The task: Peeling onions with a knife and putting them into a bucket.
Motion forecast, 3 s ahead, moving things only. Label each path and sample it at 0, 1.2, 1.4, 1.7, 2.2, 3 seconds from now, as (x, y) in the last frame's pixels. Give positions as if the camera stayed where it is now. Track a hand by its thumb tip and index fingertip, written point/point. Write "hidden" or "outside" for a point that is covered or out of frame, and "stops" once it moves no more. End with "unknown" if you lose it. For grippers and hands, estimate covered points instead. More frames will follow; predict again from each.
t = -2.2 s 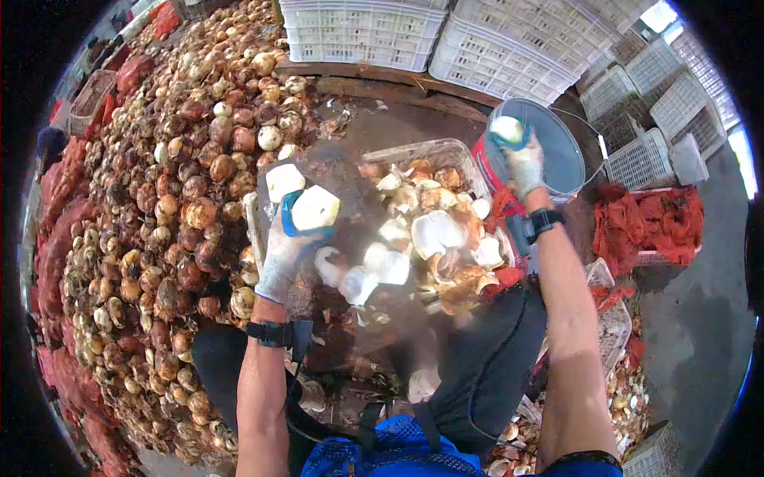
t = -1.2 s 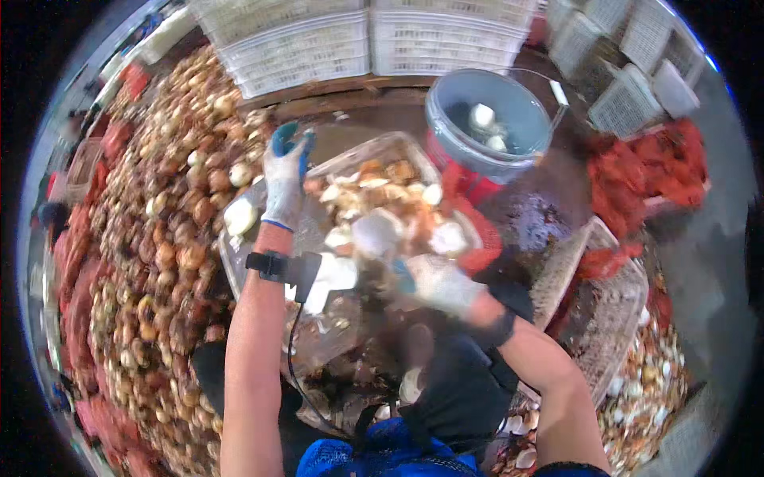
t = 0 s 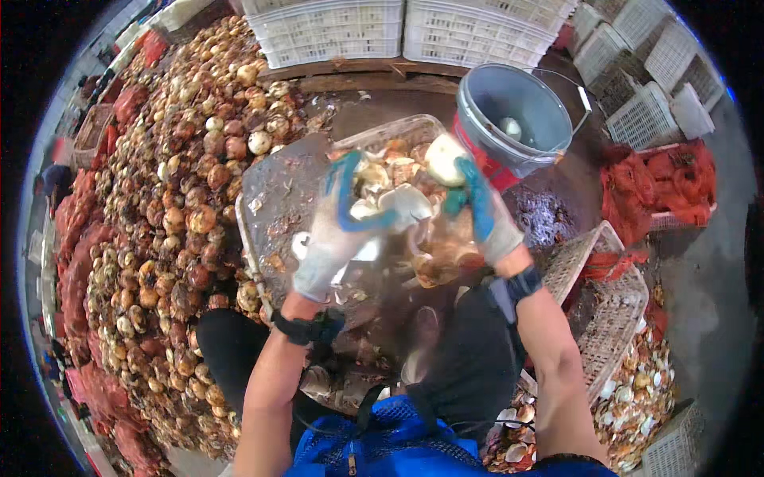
curved knife: hidden (421, 187) (394, 157) (315, 156) (297, 156) (284, 159)
gray and red bucket: (511, 123) (511, 123) (511, 123) (511, 123) (531, 117) (516, 116)
left hand: (391, 217)/(358, 158) (316, 208)/(319, 201) (348, 226)/(350, 209) (334, 194)/(331, 185) (299, 192)/(283, 181) (292, 197)/(275, 185)
right hand: (476, 162)/(458, 167) (416, 190)/(416, 186) (389, 171)/(378, 168) (338, 161)/(335, 150) (492, 85)/(508, 89) (411, 117)/(425, 127)

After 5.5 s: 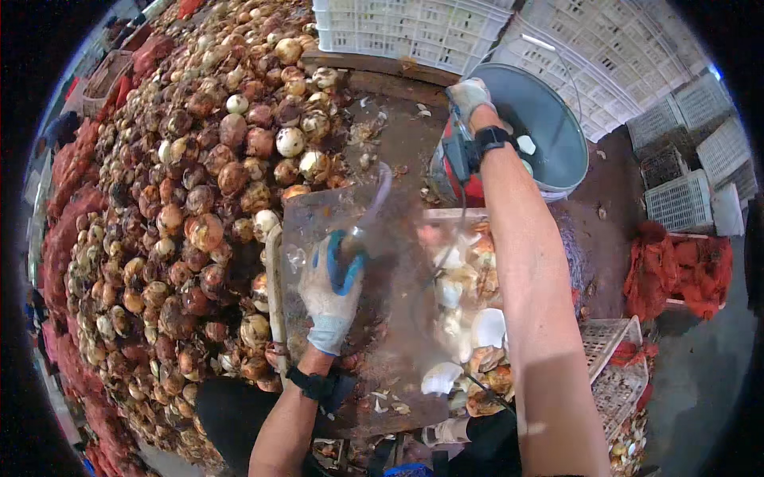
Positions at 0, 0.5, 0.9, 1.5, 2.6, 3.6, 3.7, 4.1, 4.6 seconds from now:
curved knife: (374, 209) (316, 201) (302, 207) (306, 204) (317, 208) (409, 307) (390, 331) (467, 177) (340, 299)
gray and red bucket: (521, 134) (463, 131) (423, 124) (421, 124) (388, 122) stops
left hand: (344, 263)/(328, 239) (329, 252)/(308, 238) (327, 251)/(303, 238) (326, 257)/(302, 240) (339, 255)/(312, 238) (150, 291)/(143, 267) (159, 318)/(153, 303) (209, 363)/(205, 360) (173, 322)/(156, 326)
right hand: (438, 92)/(442, 95) (409, 144)/(417, 134) (418, 176)/(415, 150) (328, 139)/(357, 121) (422, 81)/(414, 72) (414, 352)/(405, 328) (396, 368)/(391, 346) (450, 265)/(429, 239) (349, 331)/(349, 314)

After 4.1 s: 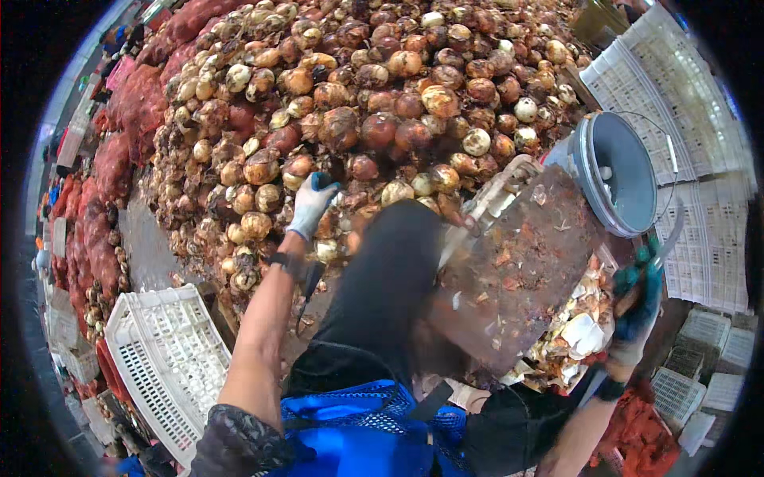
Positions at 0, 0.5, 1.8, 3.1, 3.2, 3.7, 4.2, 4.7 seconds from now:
curved knife: (668, 238) (525, 236) (528, 247) (566, 382) (559, 391) (570, 337) (575, 282) (568, 249)
large brown-skinned onion: hidden hidden (341, 83) (506, 256) (516, 252) (525, 256) (519, 256) (517, 254)
left hand: (335, 186)/(329, 182) (334, 131)/(310, 119) (329, 81)/(332, 76) (508, 279)/(520, 228) (515, 277)/(523, 227) (519, 272)/(537, 232) (509, 270)/(542, 233) (501, 268)/(538, 231)
right hand: (639, 264)/(631, 248) (511, 261)/(519, 250) (508, 270)/(516, 259) (529, 403)/(544, 385) (524, 411)/(542, 392) (545, 375)/(565, 355) (549, 303)/(556, 299) (547, 268)/(553, 260)

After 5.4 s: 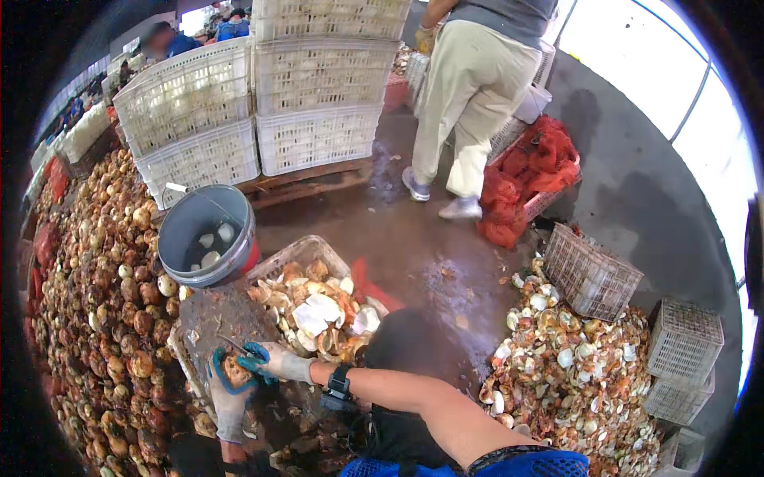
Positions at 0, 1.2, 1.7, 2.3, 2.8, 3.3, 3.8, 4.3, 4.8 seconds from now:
curved knife: (236, 346) (251, 318) (231, 348) (234, 346) (243, 328) (248, 362) (256, 360) hidden hidden
left hand: (251, 383)/(221, 353) (229, 372)/(204, 353) (231, 372)/(205, 353) (253, 388)/(222, 360) (247, 381)/(220, 358) (251, 379)/(221, 355) (250, 374)/(219, 350) (240, 374)/(214, 352) (256, 373)/(221, 346)
right hand: (241, 364)/(244, 360) (269, 343)/(260, 321) (250, 373)/(237, 352) (244, 372)/(243, 353) (251, 351)/(253, 348) (269, 379)/(259, 359) (277, 383)/(271, 368) (263, 390)/(263, 377) (275, 383)/(272, 372)

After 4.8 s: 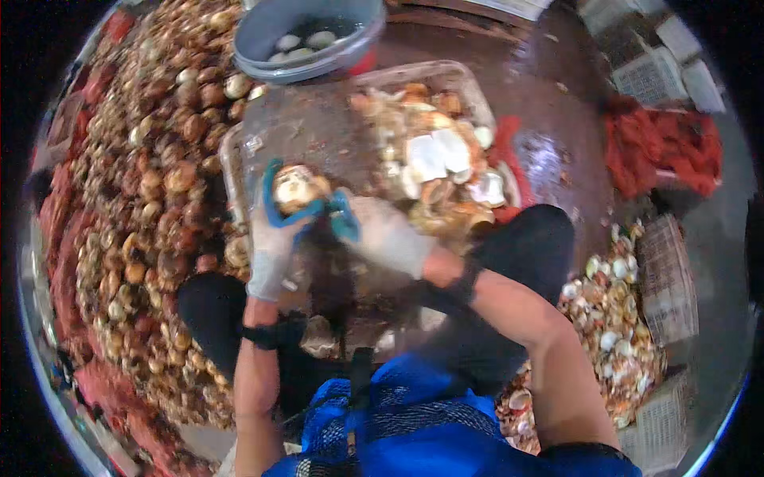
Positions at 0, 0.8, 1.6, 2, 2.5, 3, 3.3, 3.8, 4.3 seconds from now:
curved knife: hidden (317, 187) hidden hidden (333, 186) (342, 170) (518, 152) (472, 182) (451, 130)
round white onion slice: hidden hidden hidden hidden (318, 169) (351, 156) stops
left hand: (318, 207)/(280, 164) (315, 209)/(277, 166) (294, 199)/(273, 163) (297, 196)/(278, 165) (301, 203)/(280, 167) (300, 222)/(275, 169) (298, 216)/(273, 169) (302, 206)/(279, 164) (303, 201)/(278, 163)
right hand: (339, 227)/(339, 211) (336, 222)/(336, 188) (335, 201)/(327, 169) (339, 204)/(335, 176) (360, 215)/(359, 198) (355, 209)/(358, 191) (499, 164)/(507, 156) (451, 218)/(469, 194) (433, 158)/(444, 142)

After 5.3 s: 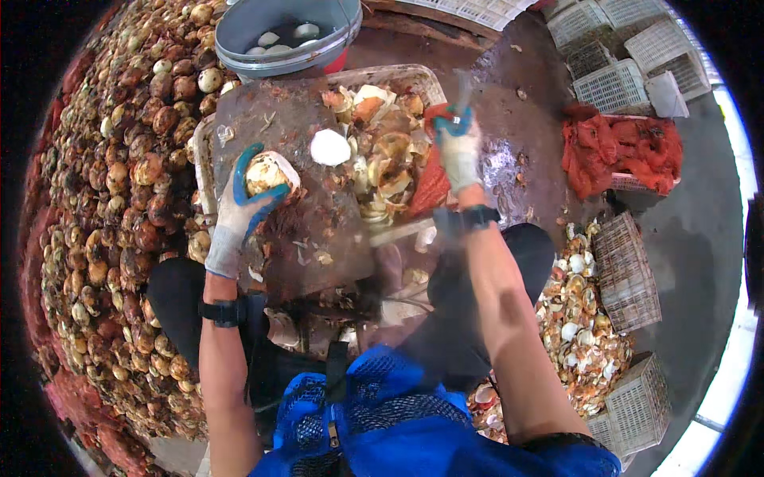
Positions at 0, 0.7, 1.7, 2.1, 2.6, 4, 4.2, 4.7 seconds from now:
curved knife: (461, 98) (430, 43) (305, 163) (312, 166) (306, 185) (300, 180) (300, 186) (293, 184)
large brown-skinned onion: (271, 176) (279, 176) (277, 187) (272, 192) stops
red mesh bag: (434, 169) (435, 160) (447, 155) stops
left hand: (280, 190)/(261, 149) (287, 196)/(269, 146) (278, 220)/(255, 164) (283, 211)/(259, 163) (286, 214)/(256, 164) stops
right hand: (437, 124)/(447, 112) (417, 72)/(420, 66) (303, 200)/(307, 179) (321, 210)/(321, 176) (322, 227)/(318, 202) (318, 217)/(317, 188) (318, 226)/(317, 199) (310, 224)/(307, 201)

